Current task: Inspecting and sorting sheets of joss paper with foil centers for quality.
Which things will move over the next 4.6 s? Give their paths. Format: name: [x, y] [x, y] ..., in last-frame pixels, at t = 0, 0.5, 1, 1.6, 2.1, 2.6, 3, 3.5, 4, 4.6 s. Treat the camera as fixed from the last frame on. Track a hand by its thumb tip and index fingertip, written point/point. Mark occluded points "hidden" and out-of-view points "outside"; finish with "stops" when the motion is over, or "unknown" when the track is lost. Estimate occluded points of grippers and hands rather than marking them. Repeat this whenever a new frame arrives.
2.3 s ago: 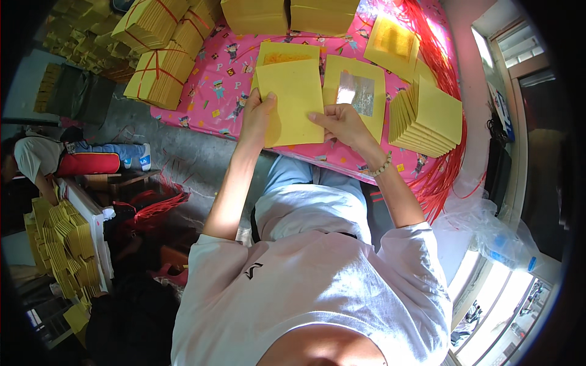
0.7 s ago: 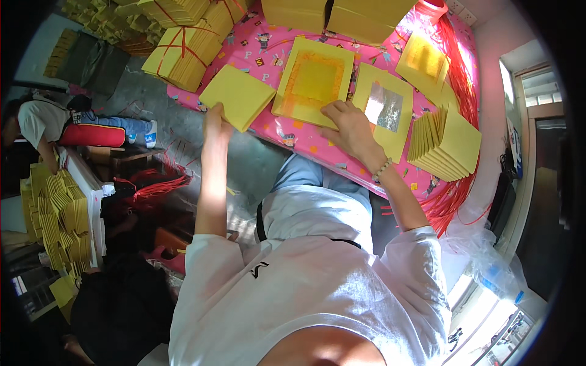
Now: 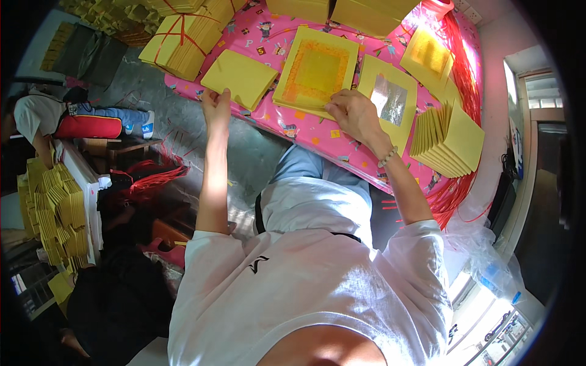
yellow joss paper sheet with gold foil: [239, 77] [251, 69] stops
yellow joss paper sheet with gold foil: [317, 71] [319, 70] [322, 69] [322, 75] [331, 73] [343, 92] [350, 97] [348, 94] [348, 94] [363, 100]
left hand: [226, 89]/[220, 84] [282, 103]/[279, 86] [298, 102]/[303, 84] [294, 81]/[300, 71] [309, 83]/[299, 59] [336, 89]/[332, 66] [343, 93]/[337, 72] [344, 83]/[339, 68] [346, 81]/[340, 69] [355, 101]/[351, 78]
right hand: [332, 108]/[335, 107] [332, 105]/[335, 104] [333, 105]/[335, 103] [338, 90]/[364, 59] [331, 97]/[342, 68] [352, 98]/[358, 73] [359, 101]/[361, 82] [365, 86]/[362, 75] [363, 85]/[359, 75] [365, 107]/[372, 88]

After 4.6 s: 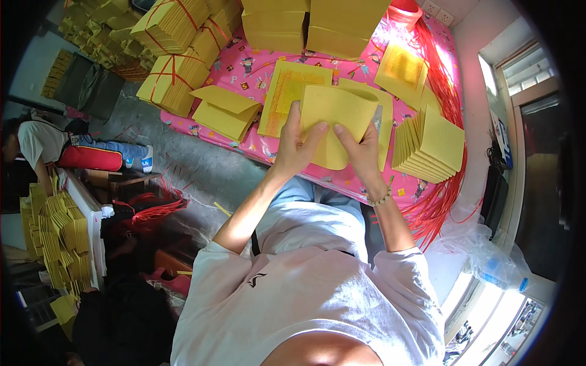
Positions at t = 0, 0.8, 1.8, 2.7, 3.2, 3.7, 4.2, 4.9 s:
yellow joss paper sheet with gold foil: [226, 103] [226, 103] [226, 103] [226, 103] [226, 103] [226, 103] [226, 103] [202, 97]
yellow joss paper sheet with gold foil: [333, 122] [324, 118] [320, 131] [310, 137] [306, 130] [287, 127] [248, 142] [219, 152]
left hand: [325, 123]/[319, 103] [317, 105]/[314, 94] [311, 122]/[307, 105] [301, 127]/[298, 110] [296, 120]/[293, 104] [277, 123]/[270, 108] [235, 142]/[228, 130] [205, 157]/[204, 148]
right hand: [336, 127]/[342, 109] [332, 106]/[328, 100] [340, 112]/[332, 110] [331, 134]/[326, 137] [325, 142]/[323, 144] [319, 151]/[317, 152] [293, 103]/[293, 100] [242, 88]/[244, 91]

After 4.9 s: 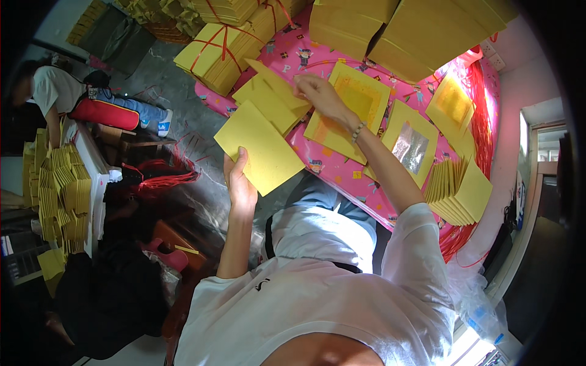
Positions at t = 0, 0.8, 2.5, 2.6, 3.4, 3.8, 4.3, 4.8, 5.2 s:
yellow joss paper sheet with gold foil: [259, 146] [268, 101] [271, 102] stops
left hand: [242, 148]/[240, 136] [255, 101]/[253, 94] [267, 105]/[240, 99] [266, 104]/[236, 97] [310, 136]/[313, 122] [311, 138]/[318, 128] [309, 136]/[315, 130] [310, 135]/[316, 128] [336, 136]/[344, 128]
right hand: [296, 83]/[297, 85] [307, 92]/[291, 84] [296, 96]/[295, 91] [296, 95]/[295, 91] [353, 160]/[359, 145] [355, 153]/[360, 150] [356, 145]/[361, 147] [356, 144]/[361, 146] [359, 144]/[364, 136]

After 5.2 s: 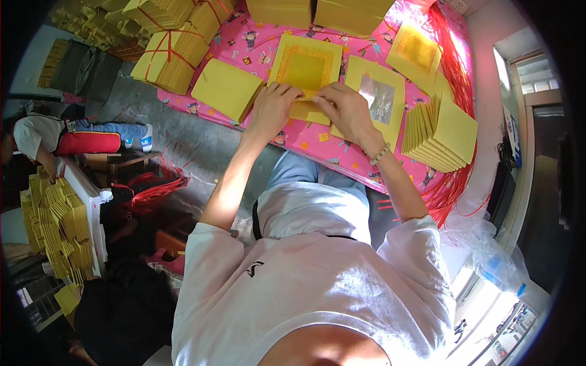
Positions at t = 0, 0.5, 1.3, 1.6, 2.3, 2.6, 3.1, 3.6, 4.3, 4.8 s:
yellow joss paper sheet with gold foil: [306, 71] [301, 81] [316, 87] [325, 90] [336, 97] [336, 97] [337, 97] [345, 103] [339, 99] [335, 97]
left hand: [294, 104]/[300, 94] [276, 89]/[278, 73] [299, 91]/[298, 69] [312, 94]/[311, 80] [323, 84]/[323, 76] [324, 84]/[329, 77] [323, 83]/[326, 76] [326, 95]/[324, 87] [325, 84]/[328, 75] [321, 83]/[324, 77]
right hand: [317, 105]/[321, 97] [318, 95]/[350, 50] [313, 113]/[318, 81] [332, 95]/[334, 78] [350, 92]/[342, 85] [351, 91]/[345, 83] [349, 93]/[344, 84] [348, 110]/[351, 92] [351, 92]/[344, 90] [346, 90]/[339, 88]

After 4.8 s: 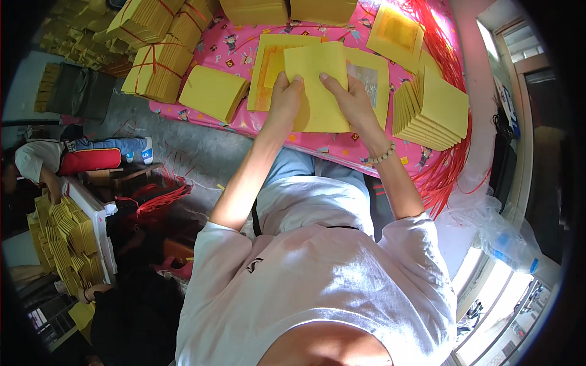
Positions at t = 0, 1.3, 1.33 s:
yellow joss paper sheet with gold foil: [318, 88] [317, 113] [314, 112]
left hand: [300, 76]/[303, 69] [297, 99]/[301, 89] [295, 99]/[299, 88]
right hand: [324, 78]/[318, 78] [346, 79]/[340, 85] [345, 83]/[338, 88]

